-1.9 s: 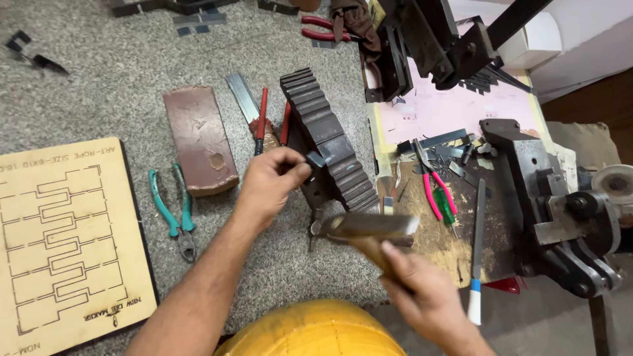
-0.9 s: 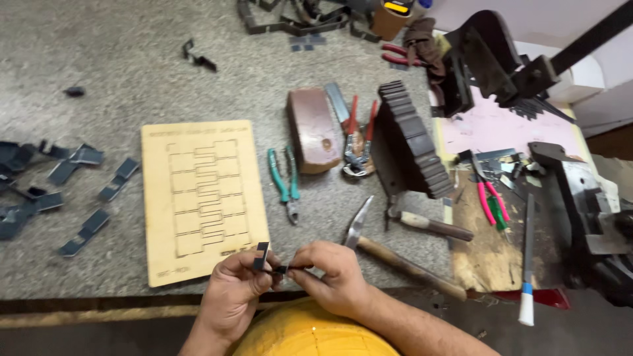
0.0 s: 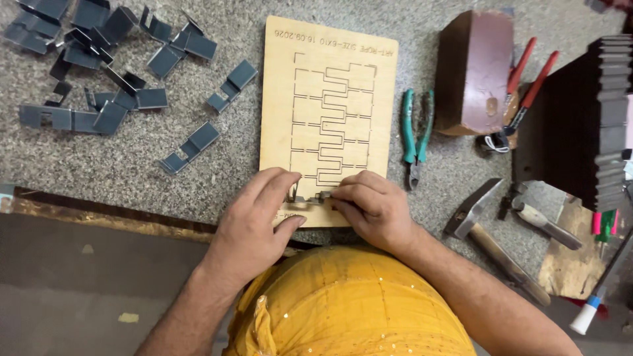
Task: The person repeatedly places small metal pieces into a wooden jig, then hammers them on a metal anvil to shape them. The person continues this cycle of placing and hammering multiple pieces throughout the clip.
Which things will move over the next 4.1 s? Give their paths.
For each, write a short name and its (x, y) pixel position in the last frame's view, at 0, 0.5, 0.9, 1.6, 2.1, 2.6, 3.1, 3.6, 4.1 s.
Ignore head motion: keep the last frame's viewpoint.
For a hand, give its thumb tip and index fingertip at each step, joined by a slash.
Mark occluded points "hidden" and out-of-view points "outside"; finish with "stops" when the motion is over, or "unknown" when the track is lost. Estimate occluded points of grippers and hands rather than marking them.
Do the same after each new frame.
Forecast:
bent steel strip: (309, 199) (311, 194) (310, 194) (310, 196) (311, 199) (310, 200) (310, 200) (311, 200) (327, 197)
left hand: (300, 221)/(296, 176) (294, 207)/(295, 175) (292, 204)/(295, 175) (292, 207)/(295, 177) (298, 210)/(298, 179) (296, 210)/(294, 180) (294, 210)/(296, 181) (293, 212)/(296, 181) (308, 215)/(296, 163)
right hand: (333, 202)/(337, 194) (334, 200)/(332, 190) (336, 200)/(333, 189) (340, 198)/(336, 189) (340, 200)/(337, 191) (340, 203)/(338, 193) (339, 203)/(336, 196) (341, 203)/(337, 196) (354, 202)/(358, 196)

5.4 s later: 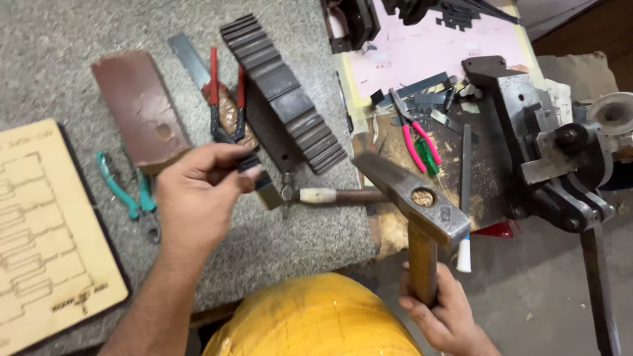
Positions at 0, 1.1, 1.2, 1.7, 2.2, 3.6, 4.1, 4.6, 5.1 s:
wooden-handled cross-peen hammer: (422, 242) (404, 231) (420, 237) (398, 241) (401, 236) (283, 245) (299, 243) stops
bent steel strip: (259, 180) (326, 160) (326, 162) (324, 155) (325, 160) (39, 306) (14, 324) (10, 323) (12, 318)
left hand: (252, 171)/(247, 154) (313, 152)/(312, 144) (313, 151)/(312, 143) (314, 153)/(314, 147) (314, 153)/(313, 146) outside (13, 337)/outside outside outside
right hand: (406, 300)/(410, 265) (410, 287)/(427, 237) (416, 286)/(444, 239) (407, 289)/(417, 242) (411, 286)/(427, 239) (208, 309)/(191, 283) (44, 311)/(35, 304) (56, 307)/(42, 303) (56, 304)/(42, 299)

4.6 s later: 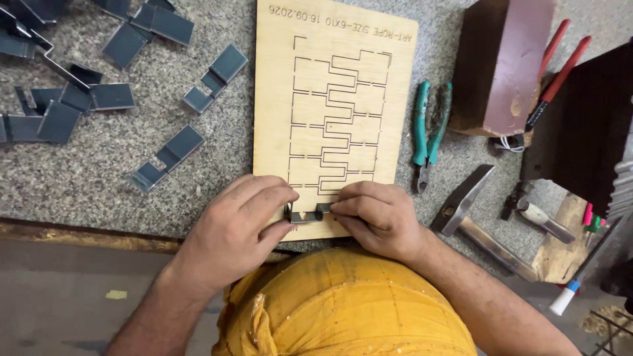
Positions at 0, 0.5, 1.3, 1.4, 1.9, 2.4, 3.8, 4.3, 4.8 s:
wooden-handled cross-peen hammer: (483, 238) (483, 238) (483, 238) (483, 238) (446, 256) (588, 293) (602, 294) (568, 294) (584, 278)
bent steel strip: (309, 214) (310, 209) (448, 250) (452, 264) (495, 231) (586, 236) (602, 214) stops
left hand: (293, 227)/(293, 198) (289, 222)/(294, 193) (414, 268)/(445, 245) (436, 270)/(459, 258) (497, 246)/(495, 220) (582, 253)/(591, 227) (602, 228)/(607, 206) (596, 227)/(608, 207) (603, 228)/(607, 208)
right hand: (337, 216)/(337, 209) (337, 212)/(337, 205) (451, 272)/(458, 263) (469, 280)/(485, 263) (488, 304)/(504, 288) (563, 340)/(561, 325) (580, 354)/outside (560, 347)/(586, 325) (565, 347)/(606, 324)

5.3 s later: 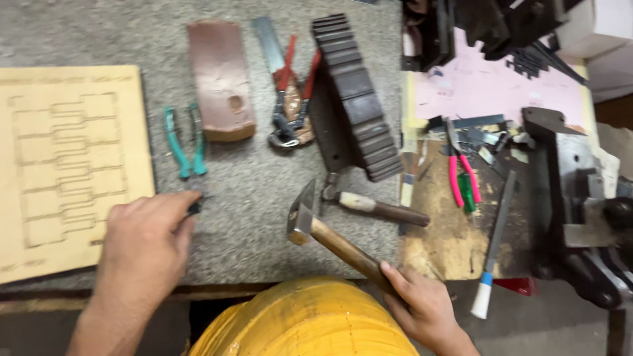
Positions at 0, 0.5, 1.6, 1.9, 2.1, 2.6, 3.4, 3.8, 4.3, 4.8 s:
wooden-handled cross-peen hammer: (341, 247) (279, 223) stops
bent steel strip: (195, 206) (94, 248) (77, 236) (79, 234) (81, 233) (90, 232) (76, 233) (69, 239) (67, 240) (93, 208)
left hand: (193, 219)/(197, 193) (71, 263)/(54, 225) (62, 253)/(46, 220) (66, 250)/(54, 218) (69, 248)/(59, 218) (73, 251)/(48, 198) (64, 254)/(51, 199) (58, 257)/(42, 201) (56, 258)/(37, 209) (23, 259)/(1, 224)
right hand: (387, 294)/(386, 264) (263, 275)/(260, 244) (125, 233)/(114, 224) (126, 231)/(115, 223) (126, 230)/(116, 223) (131, 228)/(117, 209) (121, 234)/(110, 217) (116, 240)/(105, 223) (110, 237)/(98, 226) (112, 212)/(106, 205)

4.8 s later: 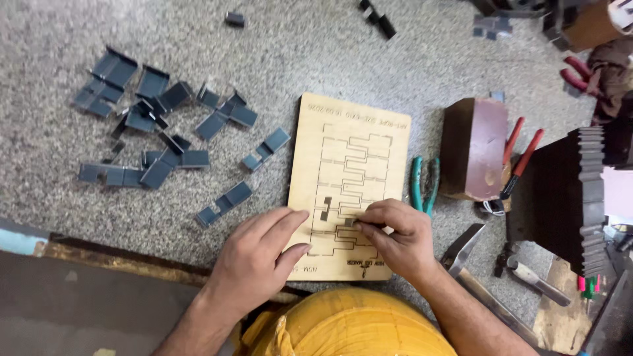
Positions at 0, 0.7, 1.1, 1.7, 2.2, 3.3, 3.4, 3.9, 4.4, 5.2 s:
bent steel strip: (338, 215) (380, 46) (387, 36) (363, 36) (340, 46) (340, 46) (340, 46) (340, 46) (340, 46) hidden
bent steel strip: (377, 18) (377, 18) (398, 21) (370, 29) (344, 39) (344, 39) (344, 39) (344, 39) (344, 39) hidden
notched blue steel strip: (265, 149) (265, 149) (265, 149) (265, 149) (265, 149) (282, 146) (279, 141) (270, 96) stops
notched blue steel strip: (224, 204) (224, 204) (224, 204) (224, 204) (224, 204) (224, 204) (253, 191) (245, 137) stops
bent steel strip: (111, 176) (111, 176) (111, 176) (111, 176) (111, 176) (111, 176) (111, 176) (111, 176) (168, 179) (334, 245)
left hand: (308, 249)/(304, 214) (294, 248)/(293, 231) (304, 252)/(301, 239) (301, 249)/(298, 239) (303, 247)/(300, 239) (247, 227)/(228, 198) (253, 217)/(242, 194) (191, 201)/(168, 191) (155, 185)/(151, 158) (309, 264)/(309, 215)
right hand: (356, 225)/(359, 218) (390, 88)/(416, 56) (383, 59)/(407, 13) (369, 52)/(370, 30) (344, 80)/(352, 49) (277, 200)/(274, 152) (272, 193)/(267, 151) (286, 170)/(281, 134) (289, 197)/(283, 181) (350, 249)/(343, 237)

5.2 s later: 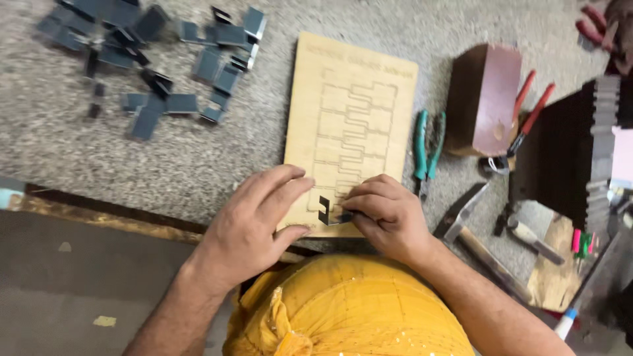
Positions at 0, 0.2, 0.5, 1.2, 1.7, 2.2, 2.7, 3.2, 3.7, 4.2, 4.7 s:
bent steel strip: (334, 213) (339, 214) (341, 205) (348, 194) (348, 194) (345, 194) (346, 194) (348, 195) (398, 233) (416, 281) (386, 252)
left hand: (307, 233)/(308, 181) (322, 236)/(324, 180) (318, 218)/(324, 180) (314, 213)/(325, 182) (313, 213)/(324, 182) (314, 212)/(324, 182) (317, 213)/(326, 187) (318, 216)/(328, 187) (364, 247)/(366, 210) (378, 290)/(380, 271) (348, 260)/(358, 234)
right hand: (351, 217)/(344, 205) (354, 217)/(355, 199) (356, 208)/(359, 198) (360, 209)/(365, 202) (360, 207)/(365, 200) (358, 208)/(361, 199) (361, 209)/(363, 200) (360, 211)/(363, 202) (394, 246)/(397, 227) (394, 284)/(405, 272) (377, 259)/(381, 232)

